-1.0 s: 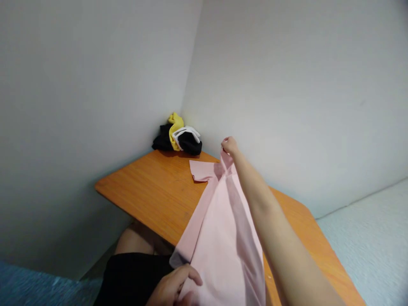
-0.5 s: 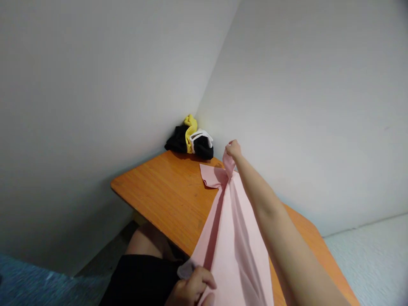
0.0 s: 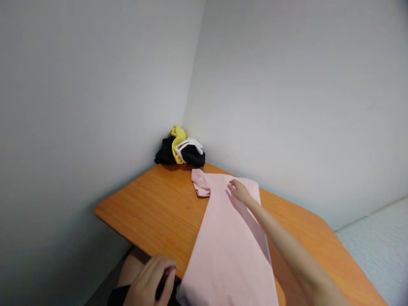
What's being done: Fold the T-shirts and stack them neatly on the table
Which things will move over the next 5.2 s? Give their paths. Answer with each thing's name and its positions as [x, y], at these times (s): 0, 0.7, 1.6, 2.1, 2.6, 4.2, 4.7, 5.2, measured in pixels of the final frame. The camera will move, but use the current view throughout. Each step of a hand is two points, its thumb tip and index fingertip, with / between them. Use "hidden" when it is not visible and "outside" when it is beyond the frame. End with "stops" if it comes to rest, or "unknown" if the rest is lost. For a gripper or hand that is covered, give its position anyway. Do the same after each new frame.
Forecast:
pink T-shirt: [232, 238] [226, 227] [234, 231] [234, 235] [243, 248] outside [280, 294] [248, 250]
right hand: [229, 185]/[229, 183] [221, 204]/[225, 191] [252, 212]/[251, 204] [250, 199]/[251, 191] [268, 293]/[263, 259] unknown

